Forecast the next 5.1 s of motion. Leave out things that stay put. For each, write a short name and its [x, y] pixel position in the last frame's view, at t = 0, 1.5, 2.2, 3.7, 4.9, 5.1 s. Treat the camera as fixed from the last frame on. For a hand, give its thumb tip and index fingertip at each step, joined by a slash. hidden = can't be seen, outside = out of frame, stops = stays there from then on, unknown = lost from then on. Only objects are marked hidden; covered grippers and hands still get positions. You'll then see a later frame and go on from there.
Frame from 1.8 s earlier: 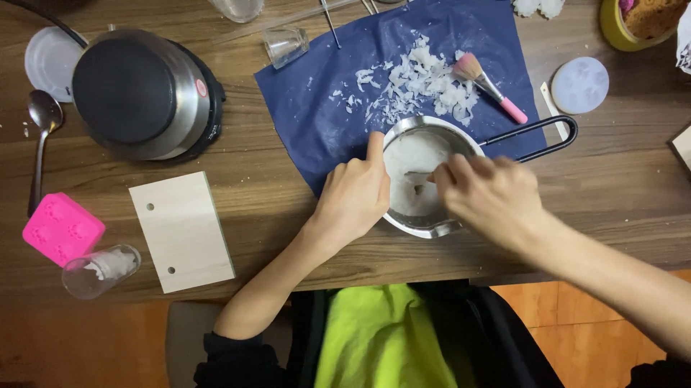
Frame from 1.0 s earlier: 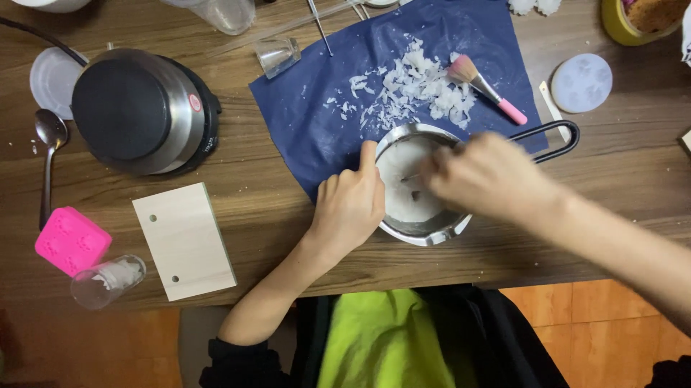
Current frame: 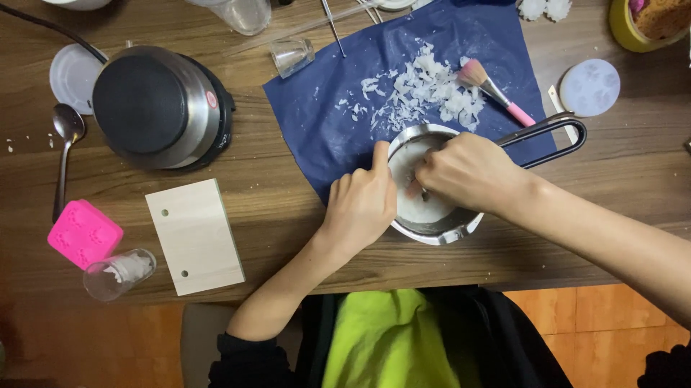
thin metal spatula: [494, 143] [495, 173] [495, 167] [509, 160] [536, 188] [539, 191]
left hand: [385, 177]/[386, 148] [384, 166]/[386, 137] [384, 168]/[386, 135] [383, 169]/[385, 140] [391, 174]/[377, 128] [390, 180]/[378, 118]
right hand: [439, 177]/[445, 181] [489, 170]/[464, 173] [453, 174]/[450, 181] [463, 177]/[461, 170] [503, 181]/[509, 179] [521, 193]/[517, 182]

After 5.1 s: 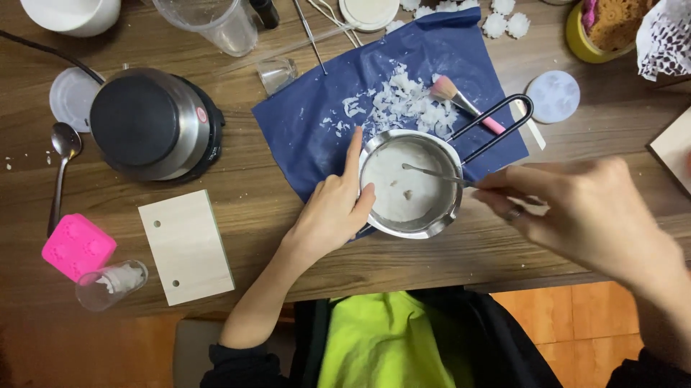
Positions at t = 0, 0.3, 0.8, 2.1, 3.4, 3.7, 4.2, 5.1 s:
thin metal spatula: [502, 191] [461, 198] [442, 185] [458, 183] [465, 179] [470, 178] [479, 177] [476, 169]
left hand: [370, 186]/[357, 129] [368, 177]/[349, 165] [363, 168]/[363, 151] [366, 172]/[370, 143] [364, 169]/[371, 145] stops
right hand: [487, 193]/[483, 183] [471, 189]/[457, 180] [410, 189]/[400, 180] [404, 189]/[396, 181] [413, 185]/[405, 180] [414, 192]/[410, 184] [432, 179]/[424, 170] [423, 176]/[417, 168]

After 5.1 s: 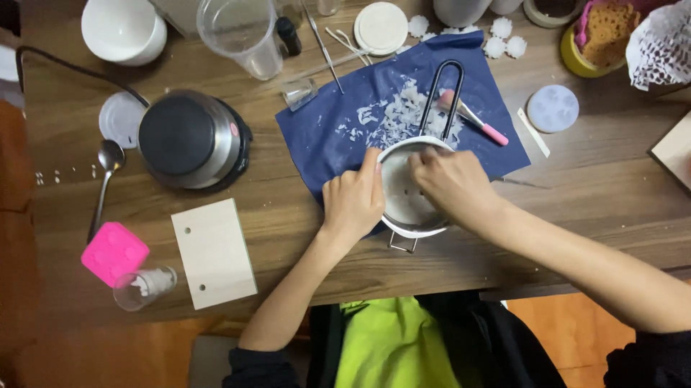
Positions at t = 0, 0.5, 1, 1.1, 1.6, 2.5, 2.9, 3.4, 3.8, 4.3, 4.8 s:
thin metal spatula: [480, 174] [450, 197] [470, 175] [471, 177] [524, 167] [463, 140] [437, 129] [442, 140] [440, 135] [428, 132] [423, 133]
left hand: [379, 170]/[382, 151] [378, 170]/[380, 151] [377, 171]/[380, 155] [377, 171]/[381, 154] [361, 153]/[370, 141] [385, 162]/[397, 162] [395, 163]/[404, 161] [395, 161]/[398, 142] [382, 167]/[403, 156] [376, 161]/[405, 142] [376, 159]/[398, 135]
right hand: [431, 183]/[425, 175] [402, 197]/[399, 195] [423, 175]/[416, 168] [421, 180]/[415, 175] [448, 159]/[448, 164] [535, 107]/[522, 108] [471, 102]/[431, 120] [473, 120]/[431, 148] [499, 93]/[461, 112] [479, 52]/[452, 81] [462, 49]/[439, 80]

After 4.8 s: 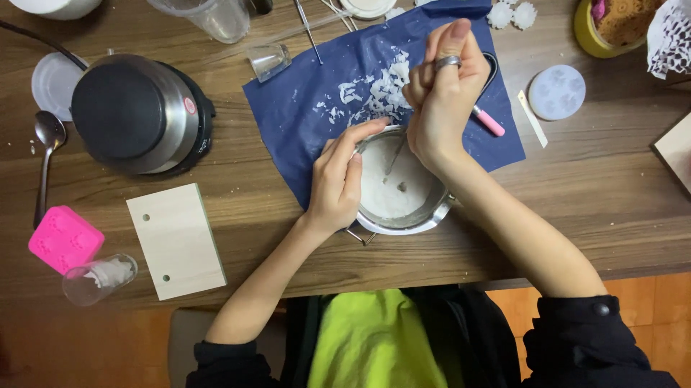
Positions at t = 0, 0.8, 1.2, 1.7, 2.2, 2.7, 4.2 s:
left hand: [355, 152]/[381, 126] [356, 155]/[379, 129] [363, 161]/[371, 126] [356, 164]/[354, 119] [361, 165]/[335, 104] [361, 167]/[334, 106] [358, 168]/[339, 115]
right hand: [463, 28]/[432, 63] [505, 30]/[460, 61] [484, 36]/[445, 68] [472, 27]/[437, 64] [465, 24]/[433, 66] [451, 30]/[419, 65] [467, 28]/[433, 63]

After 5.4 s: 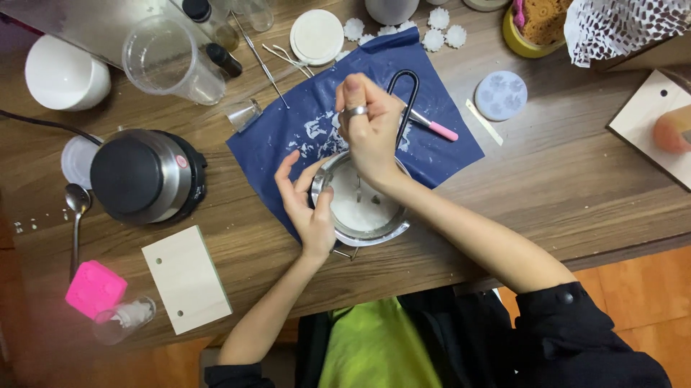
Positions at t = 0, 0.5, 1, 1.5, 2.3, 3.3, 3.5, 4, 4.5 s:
thin metal spatula: [358, 164] [361, 165] [362, 164] [372, 159] [387, 153] [419, 173] [413, 168] [410, 163] [408, 151]
left hand: [332, 188]/[299, 152] [333, 188]/[298, 151] [333, 188]/[299, 151] [331, 188]/[299, 155] [324, 192]/[308, 163] [323, 192]/[308, 163] [324, 190]/[307, 162] [327, 188]/[309, 156] [325, 186]/[309, 155]
right hand: [353, 77]/[337, 111] [359, 75]/[339, 110] [354, 76]/[336, 111] [312, 180]/[330, 198] [416, 148]/[395, 141] [440, 164]/[413, 171] [418, 178]/[399, 180] [414, 167]/[415, 174] [411, 160]/[413, 164]

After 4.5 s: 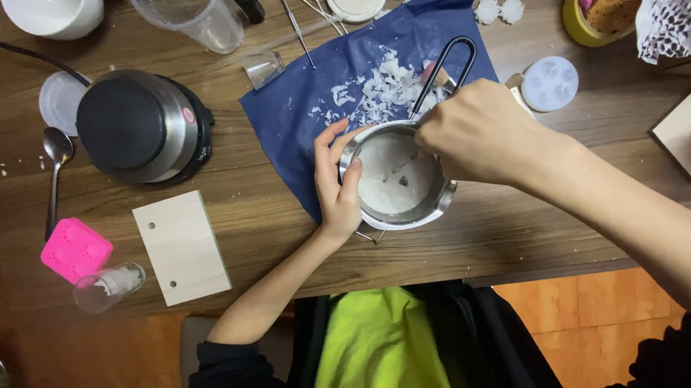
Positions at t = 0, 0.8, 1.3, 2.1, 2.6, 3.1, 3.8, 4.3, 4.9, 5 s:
thin metal spatula: [451, 130] [454, 135] [467, 153] [449, 122] [442, 125] [436, 157] [451, 143] [438, 133] [437, 123] [438, 129]
right hand: [454, 140]/[454, 145] [440, 161]/[446, 153] [454, 160]/[440, 166] [439, 145]/[437, 137] [438, 131]/[438, 143] [424, 177]/[425, 185] [436, 146]/[445, 167] [422, 140]/[434, 157] [411, 140]/[428, 148] [414, 156]/[426, 157]

